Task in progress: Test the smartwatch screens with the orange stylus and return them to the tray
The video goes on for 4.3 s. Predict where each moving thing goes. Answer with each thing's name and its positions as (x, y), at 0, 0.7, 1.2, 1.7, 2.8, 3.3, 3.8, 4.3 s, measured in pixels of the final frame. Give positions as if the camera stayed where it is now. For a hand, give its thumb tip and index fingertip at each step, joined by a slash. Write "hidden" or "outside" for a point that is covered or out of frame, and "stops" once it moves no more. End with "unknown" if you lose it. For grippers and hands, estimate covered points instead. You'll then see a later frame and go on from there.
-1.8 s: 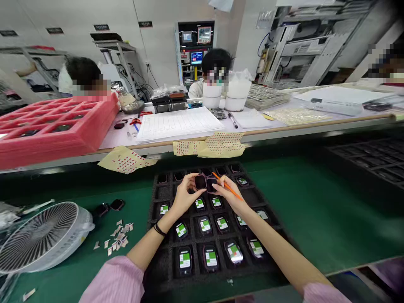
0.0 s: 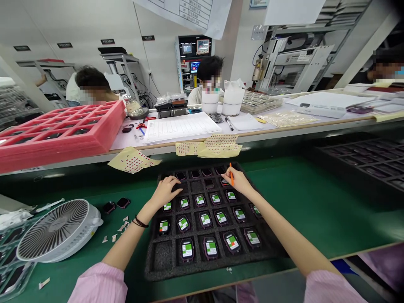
orange stylus: (232, 175) (241, 176) hidden hidden (224, 179) (224, 179) (226, 178) (227, 174)
purple smartwatch: (224, 182) (225, 181) (221, 176) (199, 178) (199, 183) (200, 183) (201, 180) (202, 180)
purple smartwatch: hidden (238, 178) (237, 176) (219, 177) (215, 183) (216, 182) (219, 178) (220, 176)
left hand: (181, 189)/(181, 185) (227, 186)/(224, 180) (226, 183)/(221, 175) (203, 180)/(200, 173) (198, 180)/(201, 177) (198, 181)/(201, 177) (202, 181)/(200, 174) (202, 180)/(200, 173)
right hand: (222, 176)/(228, 178) (241, 173)/(238, 175) (239, 170)/(238, 172) (218, 182)/(219, 173) (215, 182)/(215, 178) (215, 183)/(216, 179) (218, 179)/(217, 174) (218, 182)/(217, 172)

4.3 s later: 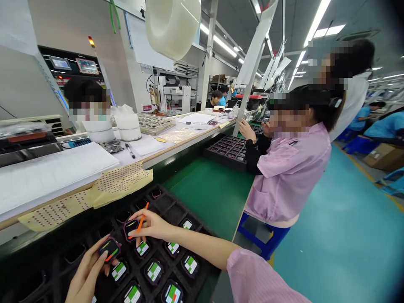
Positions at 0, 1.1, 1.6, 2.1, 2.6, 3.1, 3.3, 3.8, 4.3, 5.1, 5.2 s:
orange stylus: (143, 219) (143, 224) (143, 222) (143, 223) (142, 227) (143, 225) (143, 225) (144, 223) (144, 224) (142, 227) (142, 229)
purple smartwatch: (109, 249) (101, 253) (102, 253) (101, 253) (101, 254) (102, 254) (102, 253) (104, 253) stops
purple smartwatch: (131, 229) (132, 232) (132, 234) (132, 235) (131, 238) (131, 237) (131, 236) (133, 234) (133, 234) (131, 239) (131, 239)
left hand: (108, 251)/(108, 235) (112, 257)/(103, 237) (110, 258)/(102, 238) (110, 259)/(101, 239) (110, 261)/(103, 241) (110, 260)/(104, 240) (110, 260)/(104, 240) (114, 258)/(107, 238) (114, 258)/(107, 238) (113, 261)/(107, 240) (113, 261)/(107, 240)
right hand: (130, 240)/(131, 222) (131, 248)/(134, 224) (130, 248)/(133, 225) (131, 249)/(132, 226) (131, 250)/(131, 229) (132, 249)/(130, 229) (132, 250)/(131, 228) (132, 250)/(133, 226) (132, 250)/(133, 226) (131, 252)/(131, 230) (130, 253)/(131, 230)

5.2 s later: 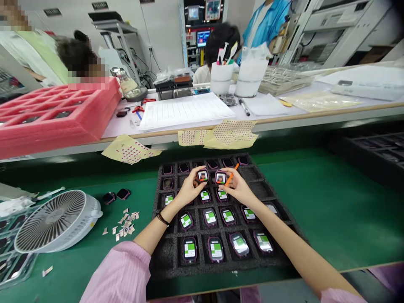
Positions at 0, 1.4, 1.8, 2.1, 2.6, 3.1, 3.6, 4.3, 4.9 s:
orange stylus: (232, 176) (268, 125) (273, 120) (265, 127) (233, 171) (232, 174) (230, 176) stops
purple smartwatch: (221, 178) (246, 129) (248, 124) (243, 132) (222, 173) (219, 177) stops
right hand: (219, 186)/(222, 171) (238, 146)/(246, 113) (240, 144)/(250, 106) (237, 148)/(244, 120) (220, 183)/(223, 168) (220, 185)/(220, 170) (220, 184)/(220, 172) stops

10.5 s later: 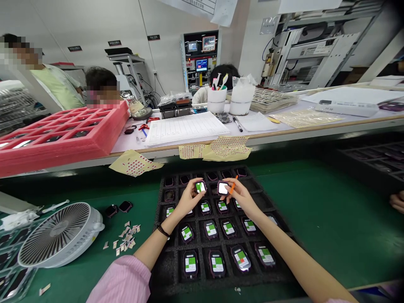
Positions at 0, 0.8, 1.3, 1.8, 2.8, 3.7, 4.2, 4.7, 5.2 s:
orange stylus: (234, 185) (234, 186) (231, 187) (234, 186) (233, 186) (231, 187) (222, 194) (219, 199) (223, 199)
purple smartwatch: (200, 187) (203, 191) (204, 187) (201, 191) (200, 189) (202, 187) (207, 196) (209, 201) (210, 200)
purple smartwatch: (223, 188) (226, 191) (223, 188) (225, 189) (224, 187) (221, 187) (213, 194) (214, 200) (216, 198)
left hand: (206, 191)/(202, 181) (206, 191)/(207, 184) (207, 193)/(204, 177) (201, 186)/(204, 185) (201, 186)/(202, 180) (207, 195)/(205, 179) (211, 203)/(214, 187) (216, 207)/(217, 191) (216, 206)/(219, 191)
right hand: (225, 186)/(223, 182) (224, 187)/(225, 185) (222, 190)/(223, 182) (222, 191)/(225, 184) (223, 191)/(224, 180) (222, 191)/(221, 180) (214, 196)/(210, 186) (216, 202)/(210, 195) (213, 204)/(211, 194)

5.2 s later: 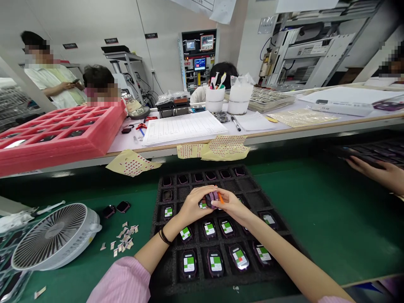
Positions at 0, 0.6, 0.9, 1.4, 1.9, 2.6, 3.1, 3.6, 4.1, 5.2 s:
orange stylus: (222, 199) (245, 192) (243, 193) (243, 194) (242, 196) (229, 201) (232, 198) (236, 195) (205, 187) (217, 184)
purple smartwatch: (208, 199) (207, 195) (207, 195) (210, 198) (210, 200) (209, 198) (206, 194) (201, 186) (180, 193) (182, 194)
purple smartwatch: (214, 198) (212, 194) (211, 194) (214, 197) (215, 199) (214, 195) (213, 194) (218, 190) (199, 190) (200, 191)
left hand: (214, 206)/(218, 190) (214, 204)/(211, 185) (214, 204)/(212, 185) (215, 206)/(214, 189) (217, 209)/(216, 190) (216, 205)/(215, 187) (216, 204)/(213, 187) (206, 192)/(200, 179) (181, 200)/(181, 189) (163, 212)/(167, 207)
right hand: (212, 203)/(209, 193) (243, 185)/(227, 189) (241, 186)/(227, 196) (233, 188)/(223, 200) (229, 191)/(219, 201) (209, 201)/(222, 199) (215, 195)/(227, 196) (221, 189)/(230, 193) (197, 189)/(203, 188) (213, 183)/(210, 185)

